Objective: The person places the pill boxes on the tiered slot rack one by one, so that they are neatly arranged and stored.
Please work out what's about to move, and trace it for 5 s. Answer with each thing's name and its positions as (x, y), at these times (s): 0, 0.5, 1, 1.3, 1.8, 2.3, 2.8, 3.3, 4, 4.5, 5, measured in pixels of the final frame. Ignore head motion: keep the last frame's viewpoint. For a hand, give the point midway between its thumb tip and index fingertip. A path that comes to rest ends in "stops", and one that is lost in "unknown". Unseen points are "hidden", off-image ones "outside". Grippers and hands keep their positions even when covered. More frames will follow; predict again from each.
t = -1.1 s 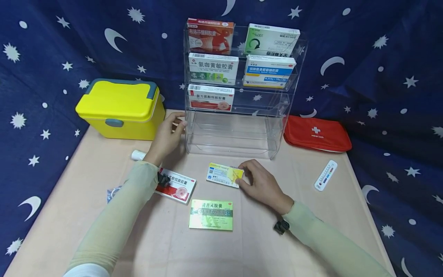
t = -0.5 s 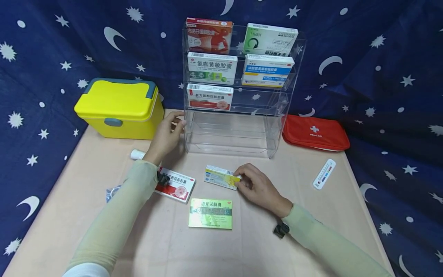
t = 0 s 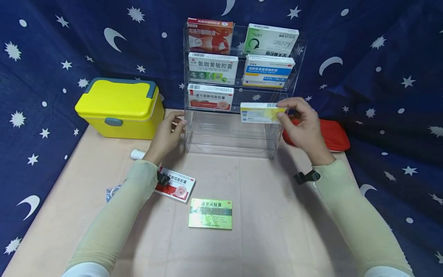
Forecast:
small yellow and white pill box: (263, 113) (261, 97) (263, 99) stops
shiny yellow-green pill box: (210, 214) (210, 214) (210, 214) (210, 214) (210, 214) (211, 213) (217, 203) (217, 203) (220, 198) (220, 198) (221, 127)
right hand: (282, 111) (281, 87) (282, 94) (278, 102) (241, 180) (228, 211) (232, 196) (235, 196) (237, 194) (240, 197) (241, 129)

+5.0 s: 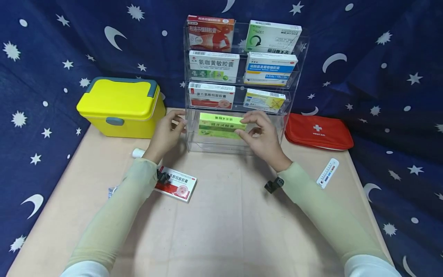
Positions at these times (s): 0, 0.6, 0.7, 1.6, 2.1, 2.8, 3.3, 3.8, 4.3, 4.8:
shiny yellow-green pill box: (222, 126) (208, 118) stops
red and white pill box: (175, 184) (175, 184) (175, 184) (175, 184) (175, 184) (175, 184) (177, 177) (184, 169) (183, 170) hidden
right hand: (243, 128) (226, 116) (226, 117) (229, 120) (203, 162) (192, 188) (195, 177) (202, 168) (202, 171) unknown

